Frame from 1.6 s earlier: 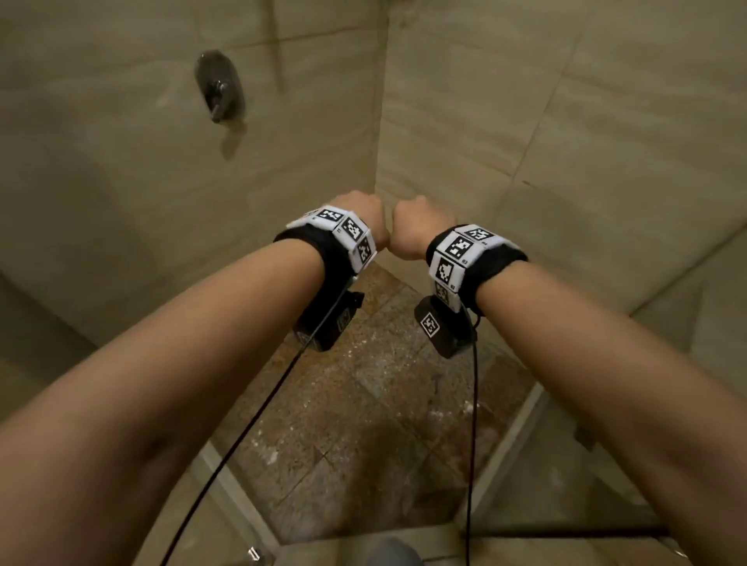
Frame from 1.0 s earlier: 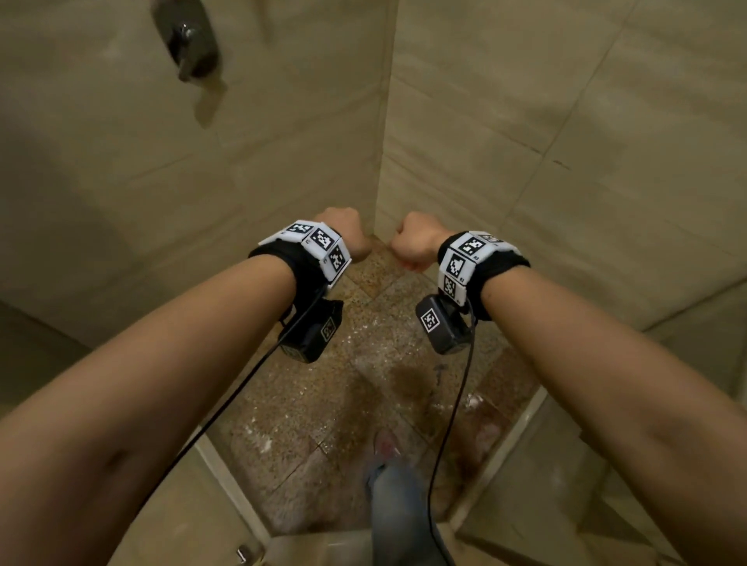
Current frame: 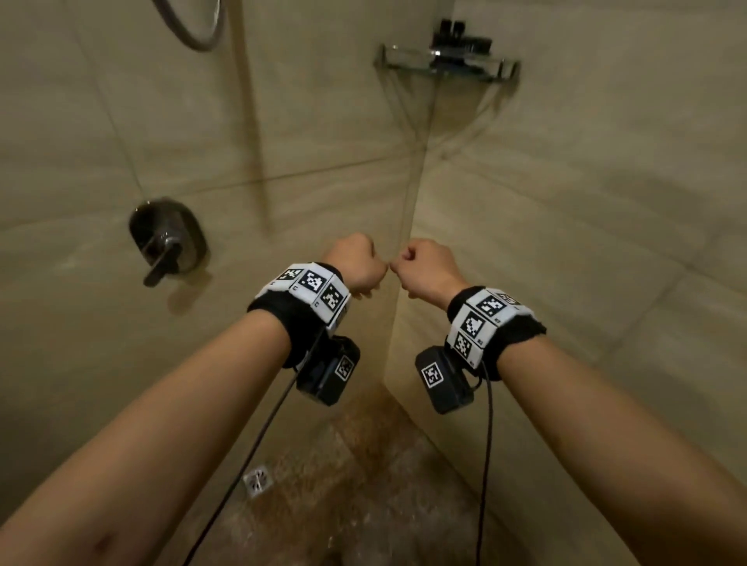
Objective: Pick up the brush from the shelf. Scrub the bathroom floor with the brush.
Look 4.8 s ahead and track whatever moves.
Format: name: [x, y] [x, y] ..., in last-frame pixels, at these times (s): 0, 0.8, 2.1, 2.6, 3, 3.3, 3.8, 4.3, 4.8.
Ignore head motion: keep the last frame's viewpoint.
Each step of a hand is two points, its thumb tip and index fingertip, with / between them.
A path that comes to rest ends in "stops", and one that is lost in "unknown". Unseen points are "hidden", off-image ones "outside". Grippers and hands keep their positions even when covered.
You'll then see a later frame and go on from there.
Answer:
dark scrub brush with gray handle: [462, 50] [462, 50] [462, 21] [434, 123] [493, 210] [497, 298] [428, 400] [412, 526] [424, 534]
left hand: [379, 264]/[378, 277] [422, 31]/[419, 21] [449, 33]/[421, 4] [420, 142]/[417, 140] [465, 225]/[466, 214] [475, 311]/[476, 295] [395, 402]/[406, 404] [368, 495]/[365, 506] [384, 519]/[383, 526]
right hand: [391, 263]/[399, 272] [466, 46]/[467, 47] [451, 36]/[483, 6] [421, 127]/[466, 107] [539, 197]/[497, 203] [523, 298]/[496, 293] [439, 400]/[416, 396] [415, 520]/[410, 520] [425, 531]/[425, 532]

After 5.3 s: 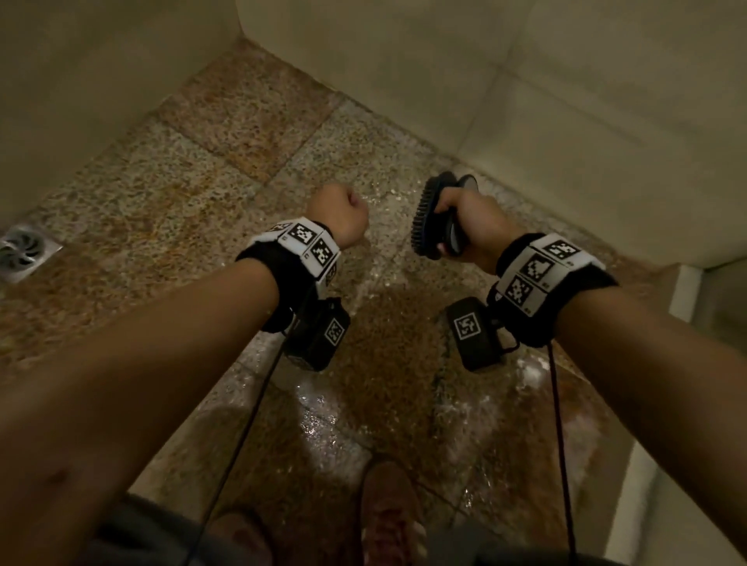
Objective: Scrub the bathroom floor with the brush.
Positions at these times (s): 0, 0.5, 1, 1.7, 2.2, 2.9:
dark scrub brush with gray handle: [439, 216] [528, 70] [402, 163] [481, 283] [526, 305] [509, 328]
left hand: [359, 204]/[357, 216] [408, 36]/[410, 65] [311, 113]/[309, 119] [428, 188]/[417, 197] [486, 253]/[485, 257] [458, 297]/[459, 307]
right hand: [434, 209]/[439, 210] [530, 51]/[532, 58] [398, 162]/[409, 163] [477, 277]/[490, 282] [529, 282]/[527, 295] [505, 309]/[518, 320]

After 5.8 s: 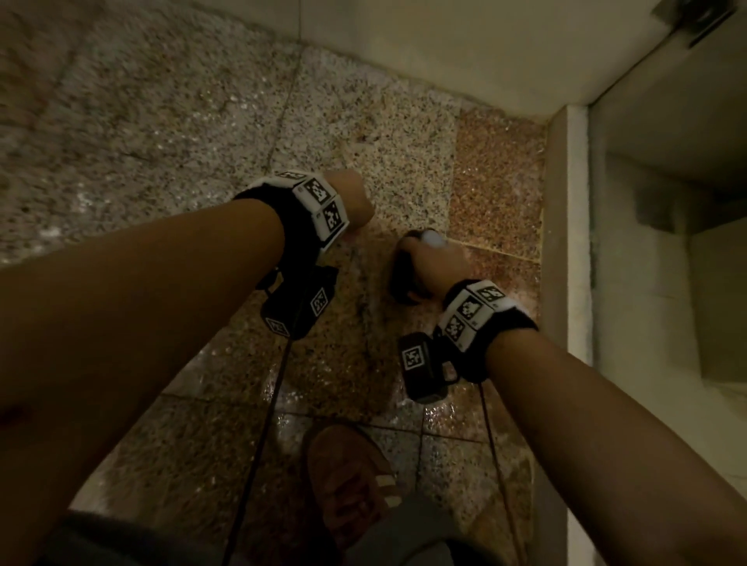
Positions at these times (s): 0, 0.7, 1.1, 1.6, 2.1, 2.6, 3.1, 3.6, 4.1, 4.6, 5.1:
dark scrub brush with gray handle: [412, 264] [366, 205] [517, 69] [506, 32] [532, 122] [483, 112] [434, 81] [425, 102] [540, 129] [510, 159] [532, 179]
left hand: [358, 208]/[357, 213] [314, 141]/[314, 164] [370, 46]/[367, 74] outside [438, 82]/[441, 82] [409, 67]/[405, 75] [376, 63]/[370, 77] [392, 69]/[384, 87] [422, 73]/[409, 89] [418, 117]/[414, 117] [428, 128]/[424, 128]
right hand: [402, 238]/[410, 262] [348, 188]/[394, 188] [519, 40]/[518, 56] [505, 0]/[502, 13] [520, 120]/[552, 129] [476, 106]/[500, 116] [419, 79]/[447, 82] [416, 102]/[444, 99] [529, 109]/[568, 126] [492, 149]/[530, 160] [519, 170]/[556, 179]

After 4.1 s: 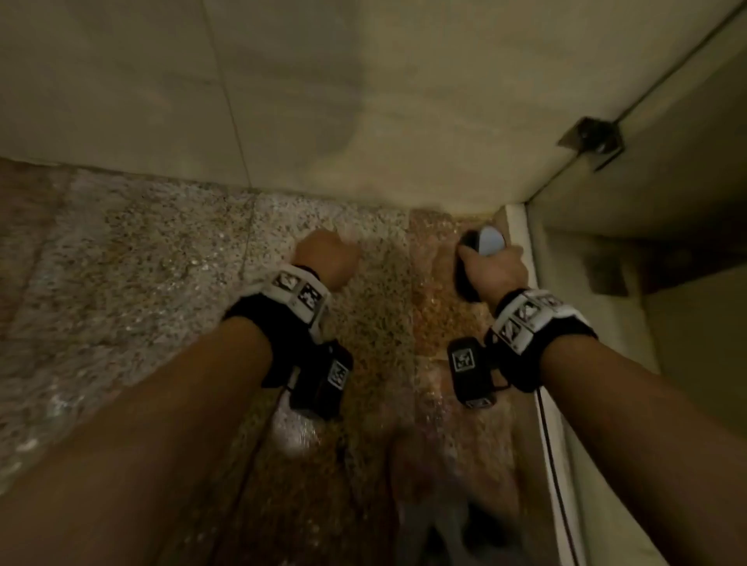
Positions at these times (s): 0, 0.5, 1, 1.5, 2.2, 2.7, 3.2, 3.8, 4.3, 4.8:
dark scrub brush with gray handle: [480, 257] [462, 265] [486, 279] [483, 255] [454, 218] [477, 225] [308, 195] [212, 194] [133, 234] [149, 221]
left hand: [360, 245]/[350, 265] [368, 255]/[363, 261] [380, 260]/[374, 268] [341, 248]/[337, 259] [325, 213]/[317, 217] [296, 207]/[286, 210] [211, 222]/[212, 236] [81, 262]/[88, 276] [9, 312]/[18, 325] outside/[8, 308]
right hand: [465, 245]/[506, 247] [444, 261]/[481, 261] [472, 276]/[509, 275] [468, 256]/[494, 254] [439, 222]/[463, 224] [457, 223]/[486, 221] [294, 205]/[316, 190] [193, 204]/[211, 189] [121, 245]/[128, 214] [138, 237]/[140, 222]

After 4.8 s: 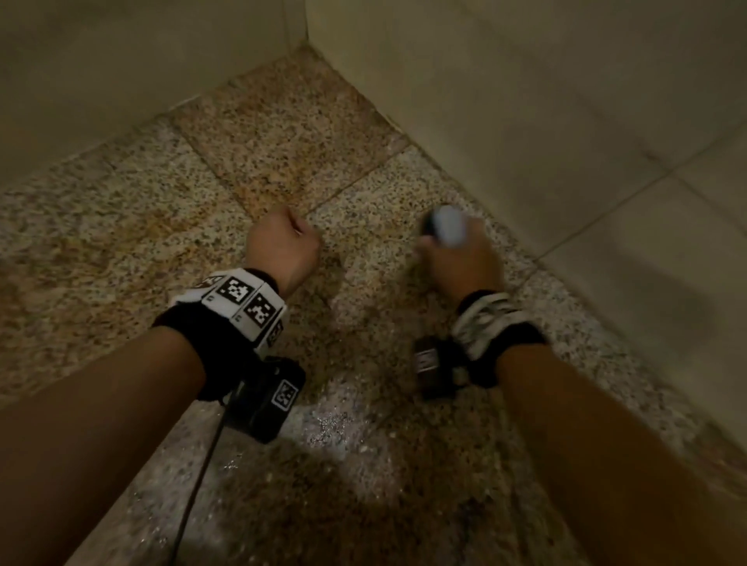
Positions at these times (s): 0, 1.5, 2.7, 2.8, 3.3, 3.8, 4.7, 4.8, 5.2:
dark scrub brush with gray handle: [446, 232] [317, 297] [562, 382] [560, 310] [533, 324] outside outside outside [484, 556]
left hand: [304, 218]/[304, 230] [193, 239]/[181, 254] [493, 331]/[464, 338] [514, 281]/[466, 283] [462, 309]/[438, 359] outside outside outside [400, 477]/[386, 488]
right hand: [427, 240]/[435, 226] [298, 305]/[341, 275] [529, 348]/[574, 360] [527, 268]/[553, 296] [518, 308]/[536, 292] outside outside outside [471, 542]/[478, 533]

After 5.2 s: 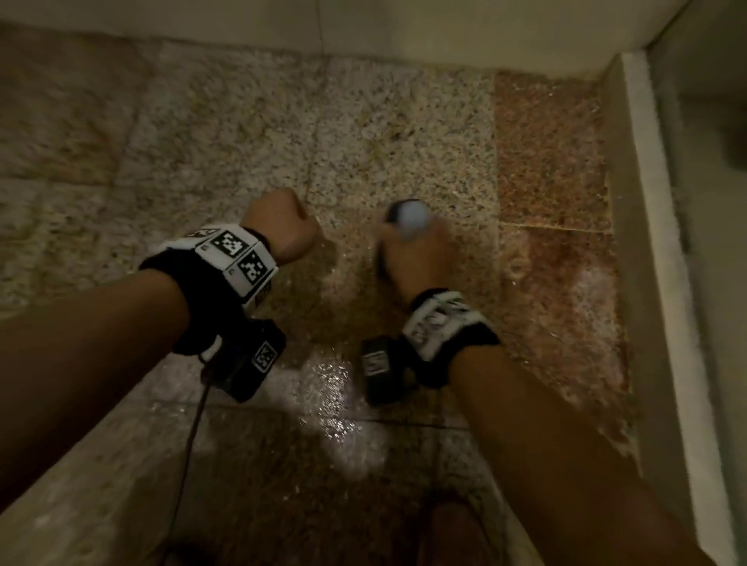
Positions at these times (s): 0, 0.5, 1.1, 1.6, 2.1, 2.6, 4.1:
dark scrub brush with gray handle: [405, 229] [267, 201] [297, 220] [652, 430] [488, 352] [516, 375] outside
left hand: [311, 218]/[305, 228] [251, 188]/[234, 189] [270, 208]/[246, 188] [471, 287]/[461, 261] [533, 297]/[516, 260] [534, 320]/[523, 295] unknown
right hand: [389, 225]/[396, 223] [247, 217]/[284, 199] [278, 222]/[295, 215] [624, 419]/[688, 427] [477, 346]/[506, 345] [498, 379]/[538, 370] outside

